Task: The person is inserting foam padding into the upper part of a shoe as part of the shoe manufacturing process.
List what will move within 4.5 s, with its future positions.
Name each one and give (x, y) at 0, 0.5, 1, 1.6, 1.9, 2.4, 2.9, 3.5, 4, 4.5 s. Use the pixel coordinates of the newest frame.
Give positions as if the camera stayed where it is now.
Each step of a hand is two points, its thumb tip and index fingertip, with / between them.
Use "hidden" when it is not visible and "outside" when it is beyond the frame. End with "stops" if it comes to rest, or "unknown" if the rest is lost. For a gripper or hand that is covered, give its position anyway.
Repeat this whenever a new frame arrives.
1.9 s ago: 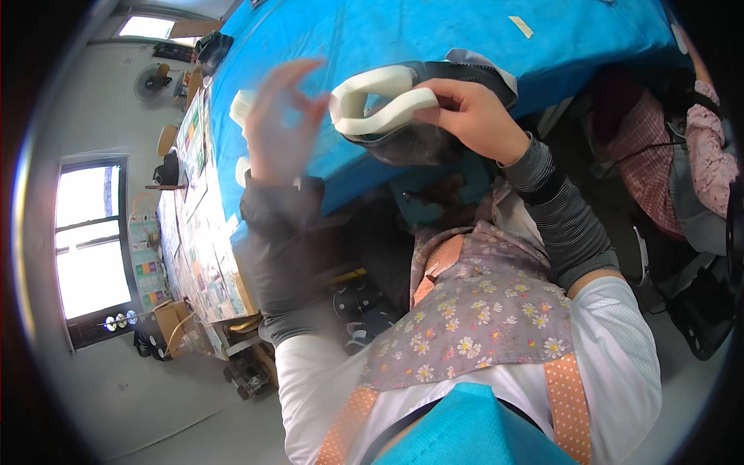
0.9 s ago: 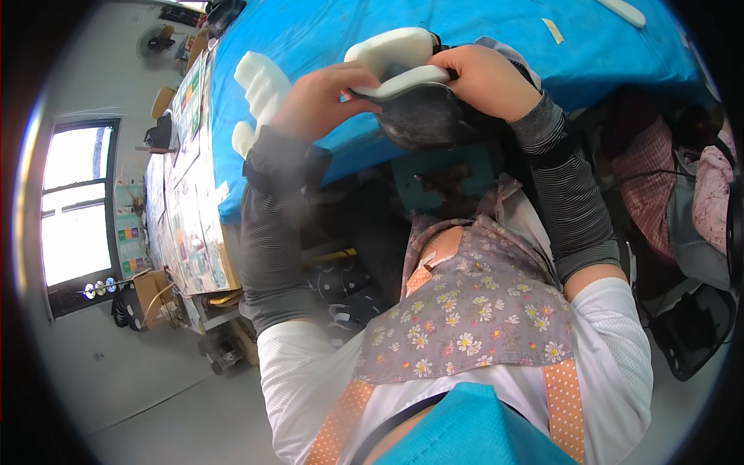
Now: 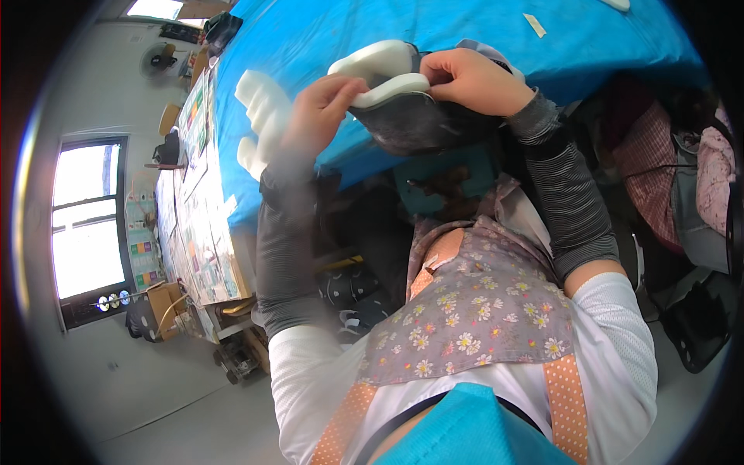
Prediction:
black shoe upper: (430, 114) (441, 112) (450, 116) (434, 99) (439, 88) (444, 138) (418, 180) (413, 223) (340, 176) (355, 182)
white foam collar padding: (374, 72) (374, 84) (378, 74) (372, 82) (361, 77) (356, 149) (355, 226) (341, 247) (264, 156) (295, 170)
left hand: (361, 81)/(363, 87) (392, 120)/(372, 91) (428, 122)/(412, 79) (343, 98)/(355, 79) (408, 150)/(394, 109) (413, 198)/(374, 180) (407, 254)/(393, 224) (389, 311)/(368, 254) (405, 238)/(366, 224) (387, 219)/(363, 219)
right hand: (428, 94)/(428, 89) (426, 102)/(424, 95) (436, 107)/(424, 99) (420, 121)/(426, 97) (430, 136)/(423, 128) (505, 75)/(510, 40) (487, 125)/(481, 92) (454, 96)/(448, 99) (395, 231)/(394, 215) (393, 227)/(400, 212)

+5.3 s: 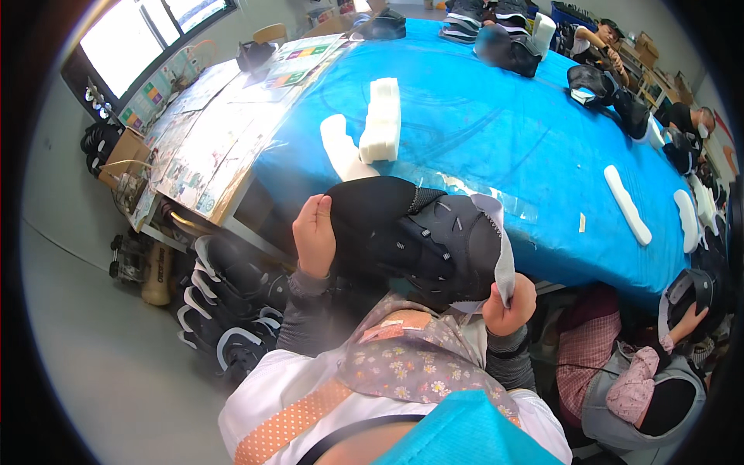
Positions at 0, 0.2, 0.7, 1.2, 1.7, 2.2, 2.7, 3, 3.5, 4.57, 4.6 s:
black shoe upper: (416, 238) (419, 241) (457, 275) (436, 267) (444, 249) (475, 269) (455, 272) (452, 272) (457, 251) (454, 274) (456, 276)
white foam collar padding: (404, 236) (405, 250) (408, 285) hidden hidden hidden hidden hidden hidden (438, 247) (440, 251)
left hand: (326, 194)/(327, 197) (307, 189)/(309, 190) (334, 194)/(388, 232) (372, 221)/(382, 238) (343, 241)/(350, 233) (387, 226)/(406, 216) (384, 247)/(395, 234) (390, 238)/(401, 239) (376, 219)/(386, 223) (370, 250)/(367, 259) (372, 260)/(366, 267)
right hand: (490, 280)/(494, 277) (510, 288)/(519, 279) (577, 289)/(591, 287) (511, 284)/(525, 257) (548, 234)/(547, 253) (581, 252)/(563, 257) (552, 252)/(545, 258) (542, 263)/(543, 267) (559, 256)/(554, 268) (553, 254)/(547, 264) (554, 255)/(547, 264)

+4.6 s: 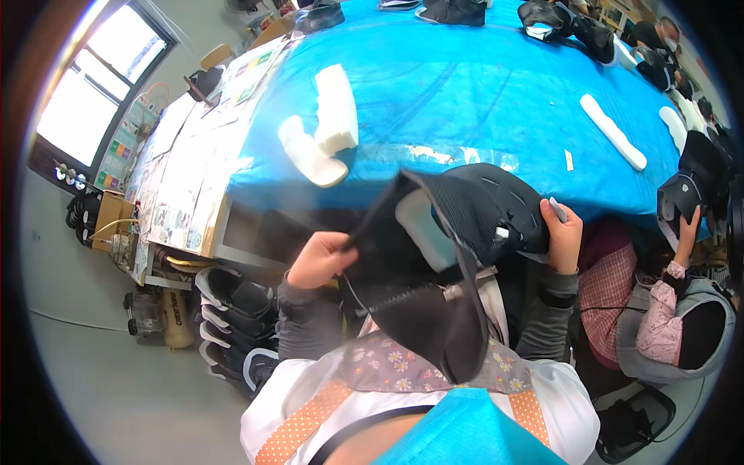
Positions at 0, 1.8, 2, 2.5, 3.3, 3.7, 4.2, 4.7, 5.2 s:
black shoe upper: (444, 246) (452, 293) (451, 297) (455, 288) (471, 291) (452, 288) (455, 275) (452, 269) (433, 237)
white foam collar padding: (421, 224) (408, 264) (403, 267) (402, 262) (418, 255) (416, 276) (429, 259) (432, 256) (421, 202)
left hand: (355, 252)/(352, 260) (407, 321)/(449, 330) (405, 320)/(454, 331) (405, 316)/(456, 321) (404, 312)/(448, 285) (394, 316)/(418, 289) (406, 282)/(414, 270) (402, 262)/(417, 246) (408, 244)/(412, 222)
right hand: (544, 199)/(540, 210) (463, 261)/(464, 255) (460, 282)/(460, 269) (472, 282)/(463, 263) (447, 275)/(437, 252) (434, 269)/(433, 243) (448, 254)/(440, 243) (442, 243)/(438, 236) (428, 244)/(431, 219)

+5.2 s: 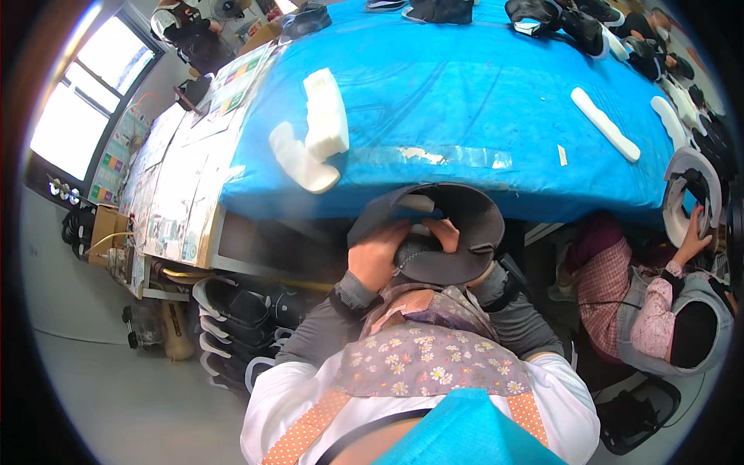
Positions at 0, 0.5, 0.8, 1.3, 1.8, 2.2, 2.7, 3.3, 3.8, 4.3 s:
left hand: (405, 247)/(408, 224) (406, 249)/(408, 228) (408, 242)/(411, 226) (416, 227)/(410, 219) (423, 224)/(407, 225) (423, 218)/(415, 225) (417, 222)/(415, 222) (415, 220)/(416, 219) (420, 221)/(423, 221) (421, 219)/(424, 220)
right hand: (425, 246)/(427, 220) (426, 244)/(422, 227) (430, 244)/(422, 226) (424, 224)/(430, 226) stops

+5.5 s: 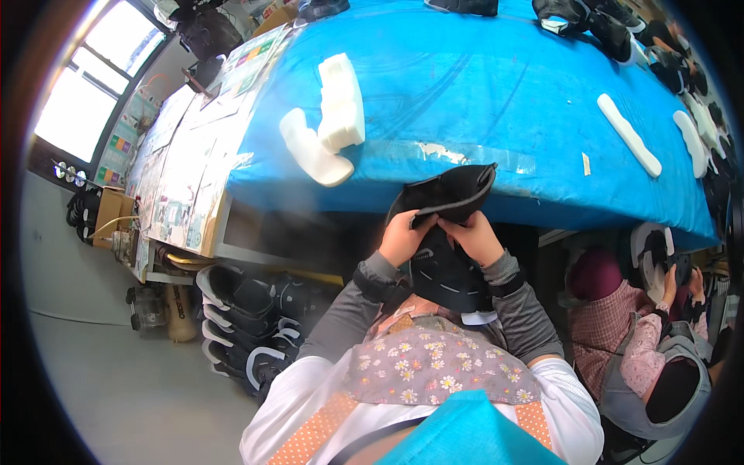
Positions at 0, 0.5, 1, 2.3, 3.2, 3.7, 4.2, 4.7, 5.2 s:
right hand: (441, 215)/(444, 223) (441, 212)/(445, 222) (440, 217)/(444, 230) (448, 216)/(447, 211) (447, 210)/(445, 207) (448, 208)/(448, 216) (446, 212)/(446, 216) (442, 211)/(444, 225) (436, 212)/(440, 227)

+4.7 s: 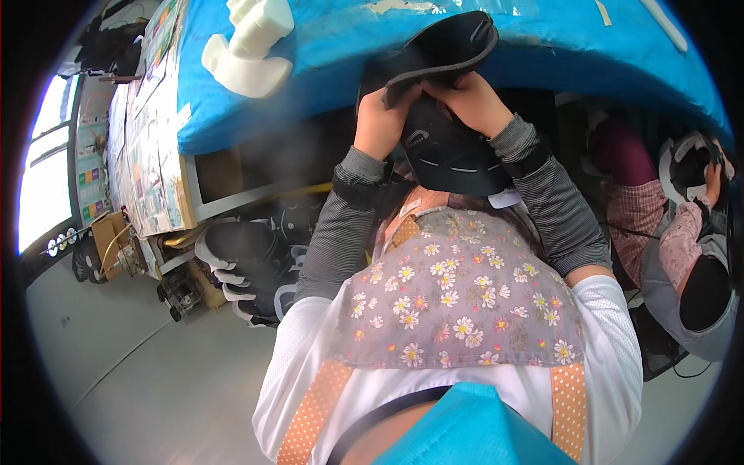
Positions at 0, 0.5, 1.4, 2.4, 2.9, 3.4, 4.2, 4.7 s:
black shoe upper: (439, 112) (434, 114) (419, 102) (406, 105) (394, 115) (394, 120) (418, 96) (428, 106)
left hand: (418, 87)/(418, 82) (413, 90)/(414, 81) (389, 96)/(397, 91) (379, 120)/(371, 102) (375, 214)/(367, 169) (353, 170)/(351, 141) (408, 53)/(388, 71) (415, 70)/(402, 77)
right hand: (424, 83)/(432, 99) (417, 86)/(428, 104) (486, 91)/(495, 87) (460, 134)/(445, 120) (461, 131)/(446, 123) (468, 123)/(448, 121) (468, 116)/(450, 110) (465, 153)/(446, 131)

